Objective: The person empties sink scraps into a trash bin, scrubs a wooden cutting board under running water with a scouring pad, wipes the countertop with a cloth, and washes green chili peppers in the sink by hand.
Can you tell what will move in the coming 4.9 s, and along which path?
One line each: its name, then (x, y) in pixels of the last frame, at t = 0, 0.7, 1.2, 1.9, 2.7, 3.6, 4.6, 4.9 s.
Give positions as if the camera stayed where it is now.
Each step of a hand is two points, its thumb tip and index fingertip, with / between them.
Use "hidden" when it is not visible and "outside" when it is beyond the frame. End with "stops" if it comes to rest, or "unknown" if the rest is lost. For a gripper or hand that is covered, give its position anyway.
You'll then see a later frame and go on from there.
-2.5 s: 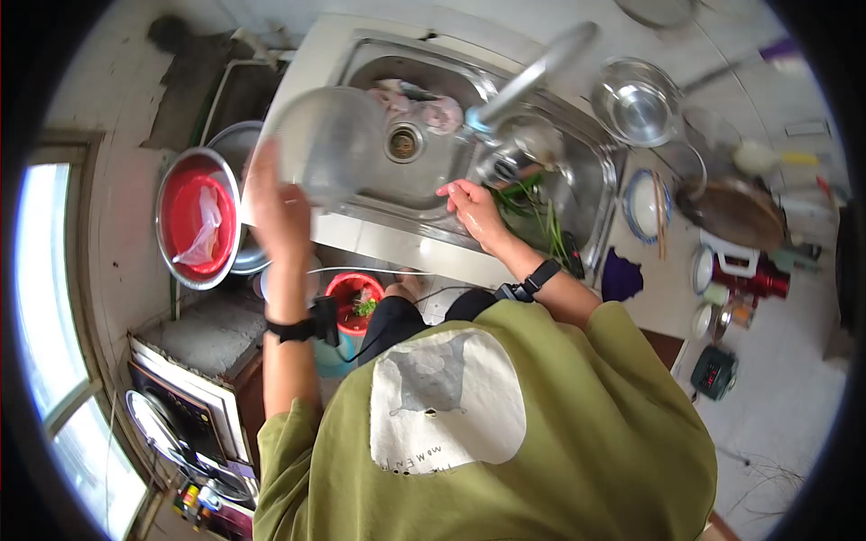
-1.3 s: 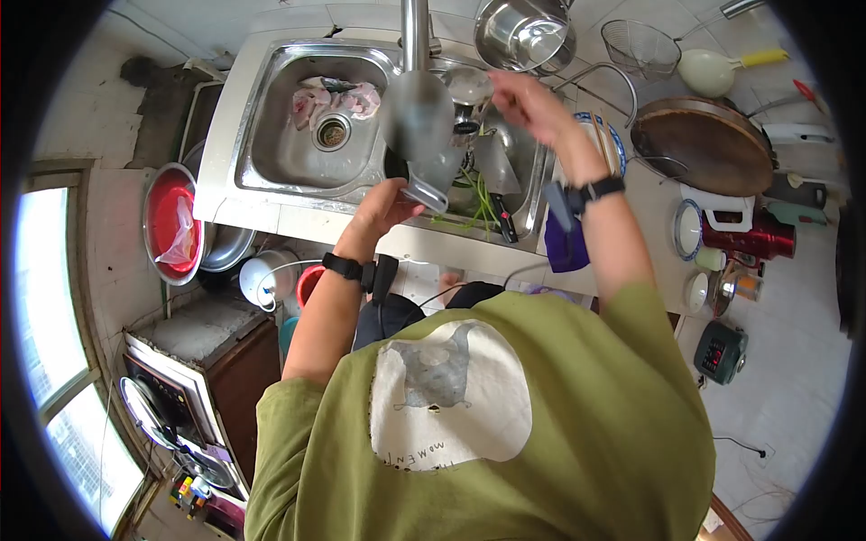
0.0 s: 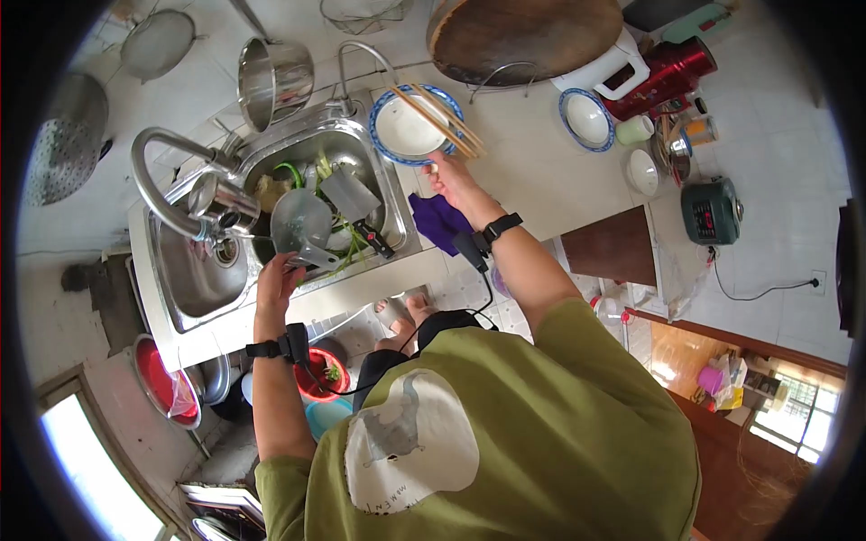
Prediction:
clear plastic measuring jug: (302, 226) (291, 220) (290, 209) (302, 220) stops
blue-rimmed bowl: (414, 124) (559, 185) (615, 187) (619, 183) (640, 169) (594, 115) (607, 130) (607, 130)
wooden chopsticks: (438, 120) (586, 185) (635, 191) (640, 179) (657, 158) (614, 108) stops
small white bowl: (587, 118) (587, 118) (587, 118) (587, 118) (588, 119) (561, 122) (592, 114) (610, 131)
left hand: (284, 254)/(295, 254) (272, 251)/(280, 250) (277, 234)/(279, 240) (484, 135)/(488, 123) (584, 116)/(572, 115) (546, 123)/(540, 125) (592, 117)/(568, 107) (589, 133)/(578, 137)
right hand: (428, 153)/(427, 163) (570, 220)/(566, 228) (618, 213)/(615, 220) (626, 210)/(621, 217) (648, 200)/(644, 202) (606, 136)/(600, 151) (622, 169)/(617, 184) (618, 144)/(611, 154)

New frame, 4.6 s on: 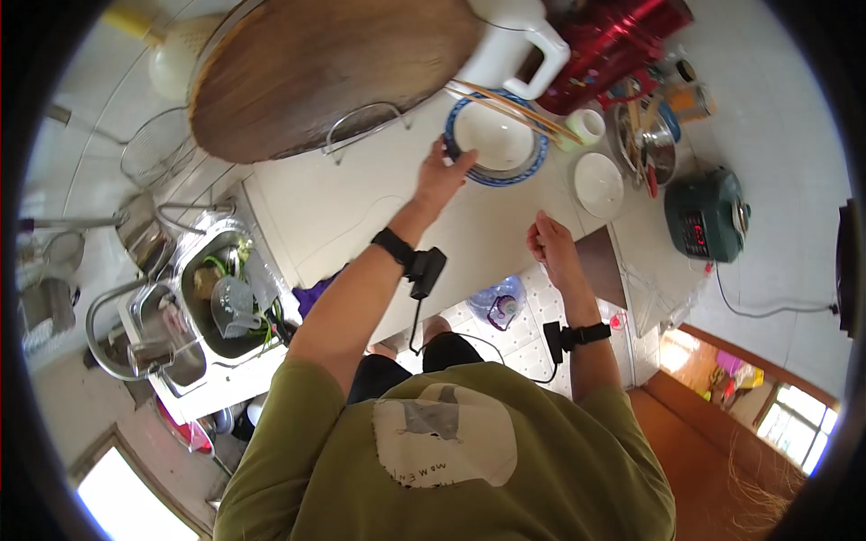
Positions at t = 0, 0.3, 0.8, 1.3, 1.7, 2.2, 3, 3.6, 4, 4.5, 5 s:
clear plastic measuring jug: (234, 306) (234, 306) (234, 306) (234, 306) (234, 306) (215, 309) (203, 371) (169, 375) (160, 392) (165, 412) (164, 412)
small white bowl: (492, 134) (528, 147) stops
round wooden cutting board: (332, 74) (332, 74) (332, 74) (332, 74) (328, 70) (319, 87) (177, 213) (206, 431) (218, 395) (299, 345) (284, 321)
left hand: (476, 151)/(451, 137) (472, 178)/(471, 176) (308, 218)/(319, 221) (231, 334)/(243, 328) (216, 347)/(233, 347) (197, 341)/(198, 347) (195, 406)/(200, 413) (167, 402)/(164, 403) (163, 418)/(167, 422) (173, 429)/(180, 430) (181, 357)/(183, 348)
right hand: (539, 212)/(532, 236) (506, 196)/(498, 213) (316, 140)/(316, 146) outside outside outside unknown

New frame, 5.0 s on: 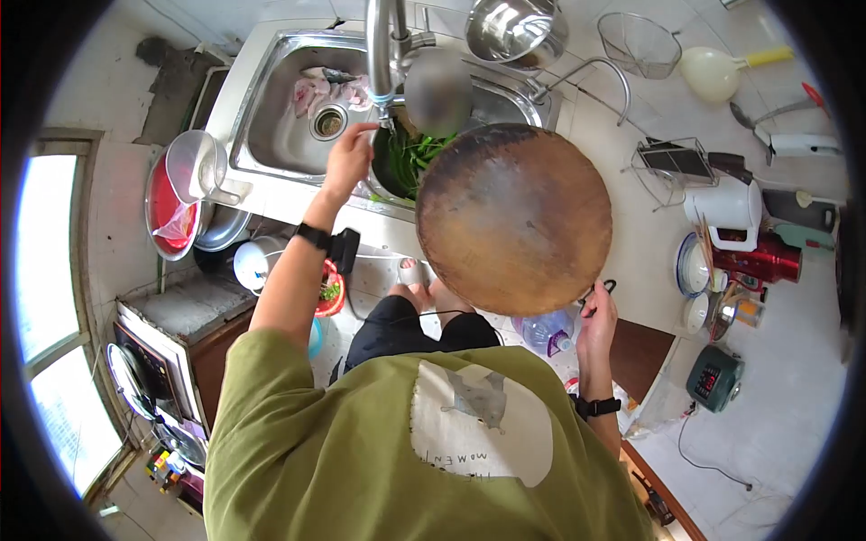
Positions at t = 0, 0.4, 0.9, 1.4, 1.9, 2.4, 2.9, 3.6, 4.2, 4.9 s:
round wooden cutting board: (514, 219) (510, 212) (505, 209) (498, 201) stops
curved steel faucet with filter: (379, 41) (379, 41) (379, 41) (379, 41) (377, 5) outside (432, 16) stops
pale yellow loofah scouring pad: (412, 110) (412, 110) (412, 110) (412, 110) (412, 110) (423, 107) (427, 103) (417, 148) (400, 142) (417, 138)
left hand: (366, 134)/(378, 129) (394, 130)/(391, 125) (400, 132)/(398, 128) (399, 136)/(392, 136) (393, 138)/(387, 132) (397, 111)/(397, 89) (403, 99)/(399, 97) (420, 148)/(409, 134) (413, 156)/(413, 146) (452, 158)/(452, 154)
right hand: (602, 282)/(595, 304) (600, 271)/(593, 295) (588, 264)/(578, 288) (564, 243)/(554, 263) (390, 128)/(403, 91) (456, 114)/(447, 83) (419, 29)/(428, 15) (433, 39)/(436, 30) (465, 57)/(434, 35) (617, 228)/(631, 232)

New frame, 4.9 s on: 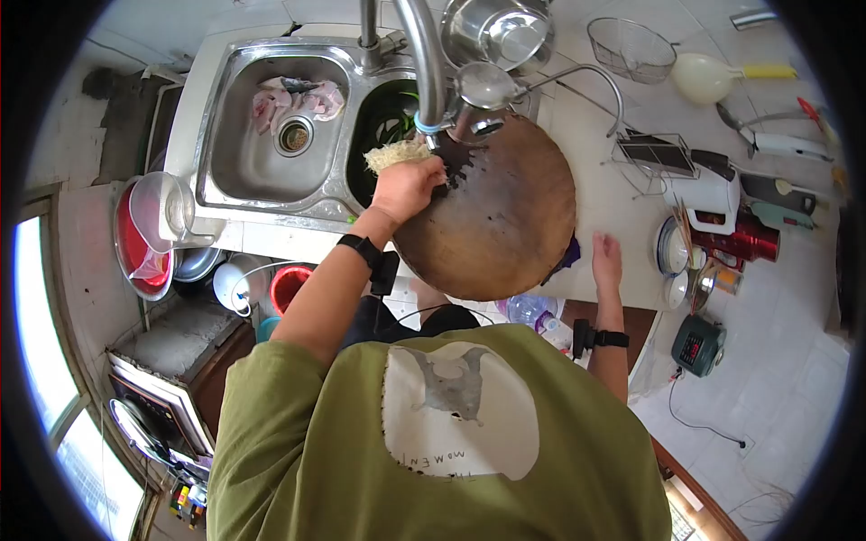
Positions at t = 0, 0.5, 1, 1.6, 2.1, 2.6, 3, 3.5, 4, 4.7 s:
round wooden cutting board: (484, 207) (451, 188) (448, 189) (451, 187) stops
pale yellow loofah scouring pad: (396, 157) (463, 158) (396, 127) (447, 158) (443, 171) (395, 133) (430, 102) (419, 111) (404, 105) (497, 161)
left hand: (437, 178)/(436, 173) (504, 178)/(499, 170) (448, 145)/(440, 131) (479, 190)/(478, 173) (390, 158)/(388, 152) (379, 155)/(375, 144) (376, 153)/(375, 141) (378, 155)/(378, 145) (375, 153)/(374, 144) (382, 150)/(381, 145)
right hand: (602, 229)/(615, 230) (551, 222)/(524, 231) (542, 233)/(518, 240) (538, 233)/(514, 236) (500, 189)/(499, 178) (385, 151)/(395, 148) (419, 112)/(433, 114) (409, 123)/(419, 122) (398, 119)/(408, 112) (480, 169)/(486, 158)

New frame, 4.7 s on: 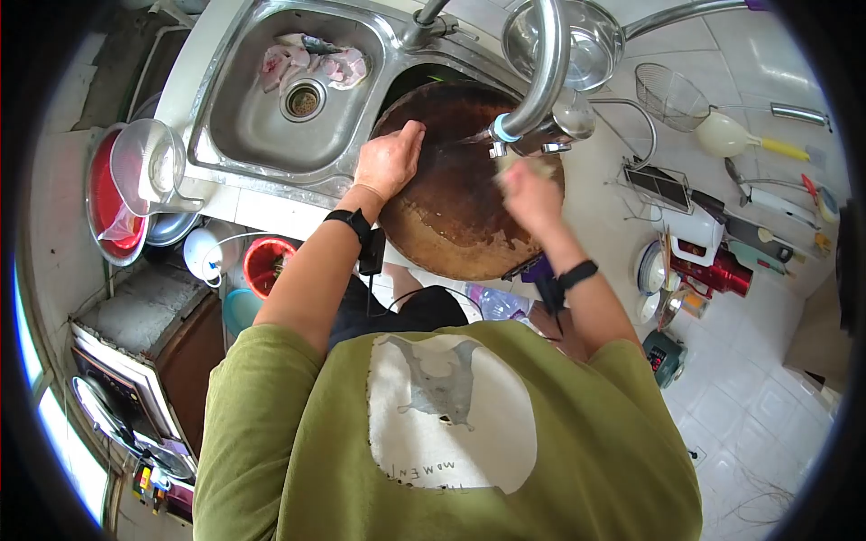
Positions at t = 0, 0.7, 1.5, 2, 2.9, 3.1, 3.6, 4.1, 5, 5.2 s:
round wooden cutting board: (467, 183) (474, 185) (476, 187) (481, 188) (486, 191) (484, 189) (480, 186) stops
pale yellow loofah scouring pad: (525, 169) (468, 138) (459, 104) (472, 107) (493, 111) stops
purple cloth: (537, 272) (537, 272) (553, 263) (561, 258) (617, 257) (608, 216) (623, 207) (633, 201) (634, 217) (635, 247)
right hand: (510, 174)/(514, 164) (474, 151)/(481, 147) (477, 103)/(479, 93) (540, 280)/(553, 269) (611, 248)/(619, 247) (591, 201)/(600, 194) (623, 213)/(626, 208) (631, 205)/(634, 205) (626, 230)/(633, 221) (626, 250)/(632, 249)

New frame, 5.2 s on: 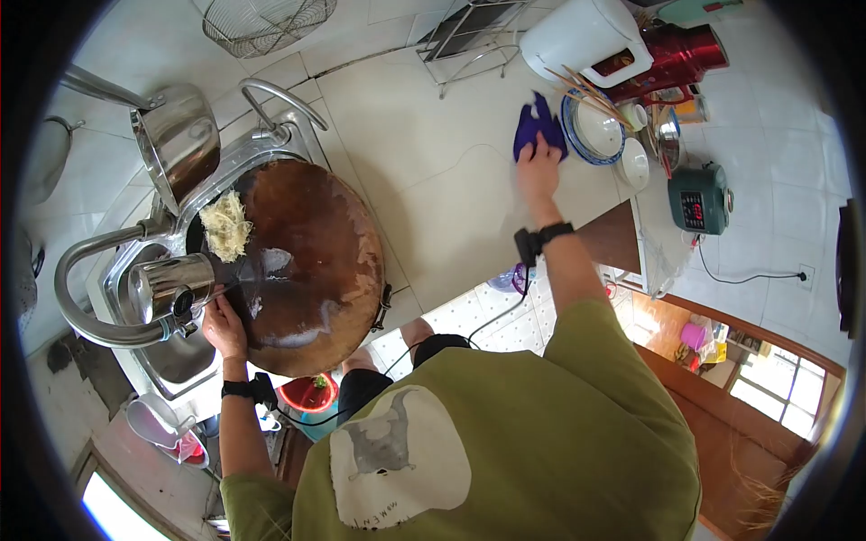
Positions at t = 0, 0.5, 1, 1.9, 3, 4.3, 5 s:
round wooden cutting board: (291, 266) (291, 267) (291, 267) (289, 267) (290, 267) (283, 291) (398, 205)
purple cloth: (539, 130) (520, 108) (533, 102) (576, 180) (424, 202) (384, 331) (384, 331)
left hand: (219, 295)/(219, 288) (220, 294)/(220, 287) (219, 294)/(220, 286) (219, 293)/(219, 286) (221, 295)/(219, 288) (218, 298)/(219, 295) (242, 281)/(250, 275)
right hand: (529, 146)/(539, 134) (508, 119)/(529, 102) (525, 117)/(537, 108) (560, 184)/(573, 167) (432, 229)/(415, 208) (354, 271)/(360, 264) (480, 137)/(474, 142)

